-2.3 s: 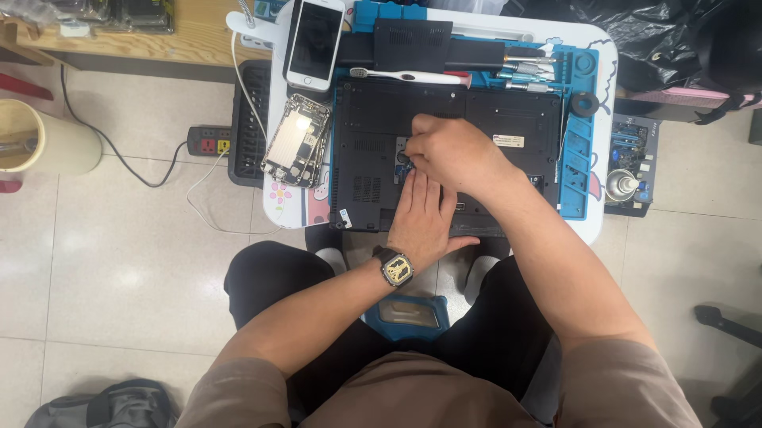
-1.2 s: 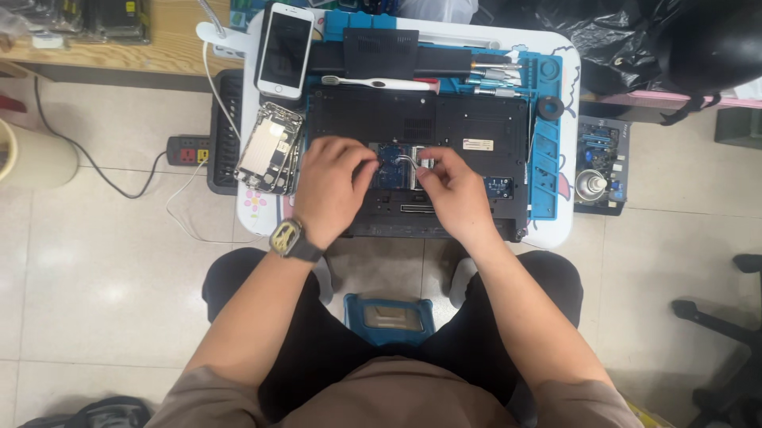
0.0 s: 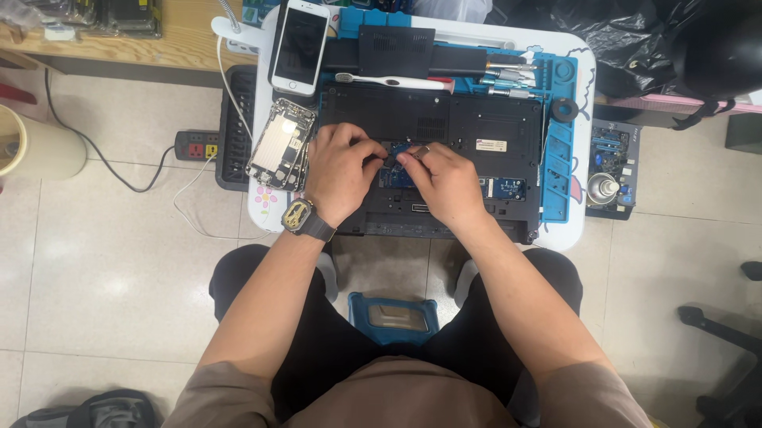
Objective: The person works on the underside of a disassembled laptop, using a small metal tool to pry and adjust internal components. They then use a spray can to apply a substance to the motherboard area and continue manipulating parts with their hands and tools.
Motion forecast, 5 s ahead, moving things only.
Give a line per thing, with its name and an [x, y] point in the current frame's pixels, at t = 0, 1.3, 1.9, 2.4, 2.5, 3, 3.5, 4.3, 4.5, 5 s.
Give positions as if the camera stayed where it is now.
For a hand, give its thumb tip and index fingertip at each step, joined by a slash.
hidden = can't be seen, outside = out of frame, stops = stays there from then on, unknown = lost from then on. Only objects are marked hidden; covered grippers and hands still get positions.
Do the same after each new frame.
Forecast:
curved metal tweezers: [416, 151] [433, 170] [428, 189] [438, 168] [436, 165] [437, 159] [432, 164] [476, 150] [487, 149] [511, 147]
left hand: [377, 162]/[379, 158] [381, 163]/[381, 158] [380, 161]/[380, 160] [381, 162]/[380, 158] [382, 162]/[381, 158] [382, 160]/[381, 158] [382, 160]/[379, 157] [397, 166]/[395, 160] [404, 162]/[397, 160] [404, 162]/[392, 163]
right hand: [404, 156]/[406, 161] [410, 168]/[410, 163] [408, 177]/[411, 174] [419, 163]/[416, 180] [423, 161]/[422, 179] [422, 154]/[418, 171] [410, 164]/[410, 180] [447, 147]/[441, 163] [469, 140]/[458, 155] [496, 135]/[479, 149]

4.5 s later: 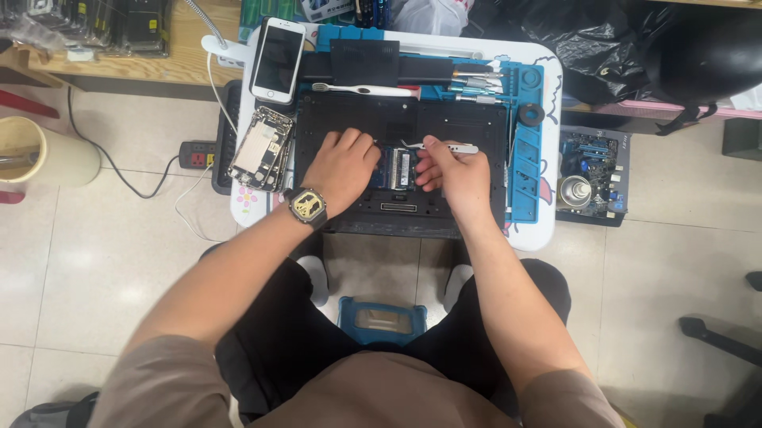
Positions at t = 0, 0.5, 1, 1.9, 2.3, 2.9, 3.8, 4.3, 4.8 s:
curved metal tweezers: [445, 147] [465, 145] [460, 145] [470, 159] [592, 157] [569, 194] [534, 189] [463, 233] [445, 210]
black coin-cell battery with wire: hidden hidden hidden [415, 139] [542, 134] [528, 182] stops
left hand: [376, 163]/[370, 162] [375, 163]/[365, 164] [389, 149]/[380, 149] [416, 132]/[419, 131] [421, 215]/[417, 207] [380, 303]/[373, 299] [383, 307]/[374, 296] [385, 304]/[381, 295] [371, 325]/[369, 316]
right hand: [427, 139]/[419, 155] [449, 133]/[437, 148] [444, 133]/[434, 147] [461, 149]/[446, 165] [577, 140]/[556, 156] [550, 183]/[537, 199] [520, 176]/[514, 181] [455, 219]/[444, 216] [431, 204]/[434, 193]

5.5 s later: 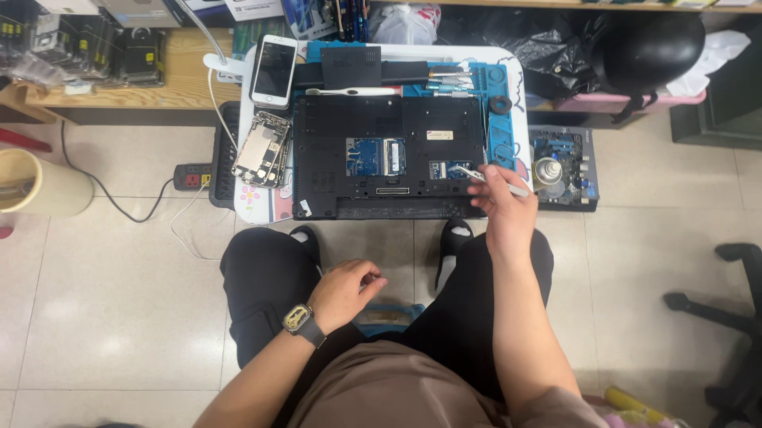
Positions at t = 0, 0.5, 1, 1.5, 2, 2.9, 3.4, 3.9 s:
curved metal tweezers: [493, 182] [509, 190] [531, 174] [520, 139] [502, 149] [502, 124] [439, 72] [432, 87]
left hand: [382, 280]/[378, 276] [385, 226]/[385, 221] [379, 191]/[352, 149] [389, 221]/[391, 182] [378, 219]/[390, 182] [381, 217]/[389, 182] [389, 220]/[388, 183] [389, 218]/[388, 182]
right hand: [489, 169]/[484, 168] [526, 180]/[500, 179] [549, 177]/[531, 166] [525, 151]/[530, 144] [498, 153]/[503, 151] [504, 141]/[505, 142] [448, 85]/[449, 81] [484, 136]/[492, 136]

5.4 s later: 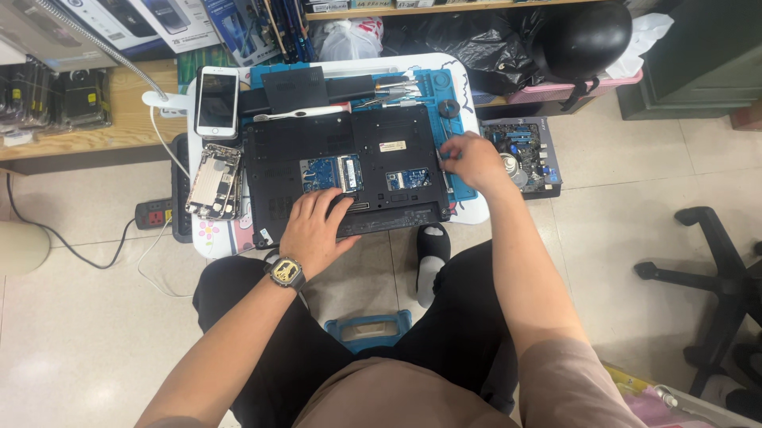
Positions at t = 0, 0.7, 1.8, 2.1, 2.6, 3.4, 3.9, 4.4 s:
slim silver precision screwdriver: [445, 176] [448, 185] [393, 158] [381, 133] [383, 130] [368, 133] [368, 139] [362, 140]
left hand: [355, 236]/[350, 200] [356, 236]/[350, 200] [381, 215]/[368, 187] [426, 303]/[427, 287] [414, 299]/[398, 281] stops
right hand: [447, 166]/[446, 155] [455, 206]/[454, 194] [407, 143]/[404, 142] [379, 122]/[396, 121] [382, 123]/[381, 112] [363, 139]/[358, 134] [360, 147]/[364, 130] [368, 145]/[345, 127]

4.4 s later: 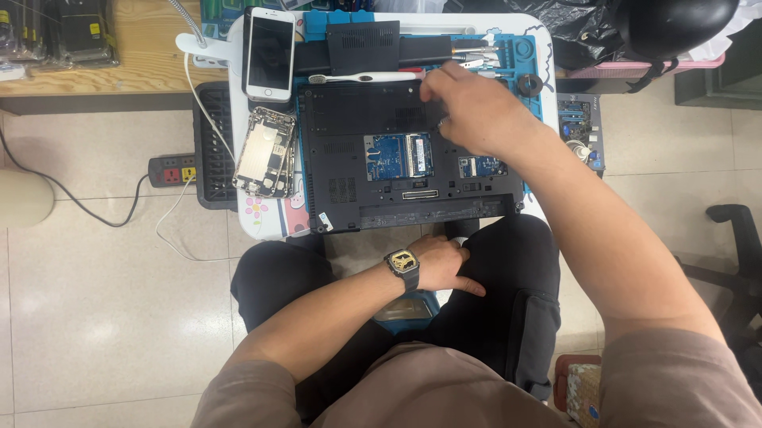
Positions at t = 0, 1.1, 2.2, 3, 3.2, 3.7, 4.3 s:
right hand: [454, 126]/[429, 101] [447, 119]/[424, 102] [459, 120]/[434, 114] [444, 122]/[438, 105] [440, 98]/[453, 102] [445, 103]/[448, 107] [446, 104]/[449, 106]

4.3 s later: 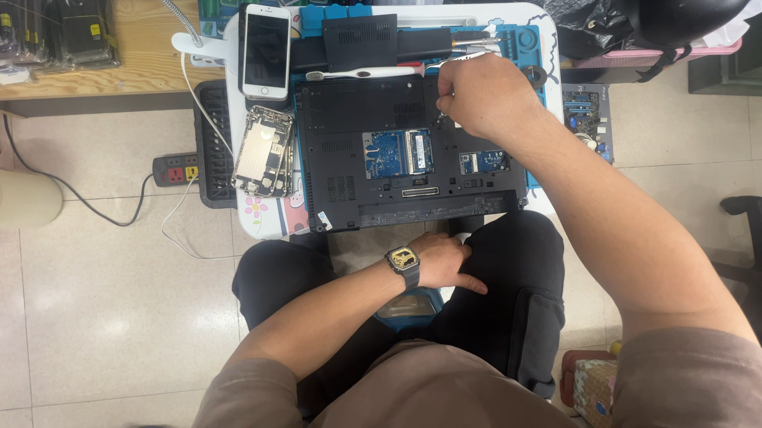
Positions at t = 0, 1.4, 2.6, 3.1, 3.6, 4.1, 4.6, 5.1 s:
slim silver precision screwdriver: [439, 118] hidden hidden hidden hidden hidden [441, 102] [546, 136]
right hand: [445, 98]/[448, 100] [448, 103]/[447, 114] [428, 119]/[444, 103] [440, 100]/[461, 113] [466, 106]/[461, 119] [470, 107]/[448, 113] [452, 100]/[448, 101] [534, 136]/[547, 126]

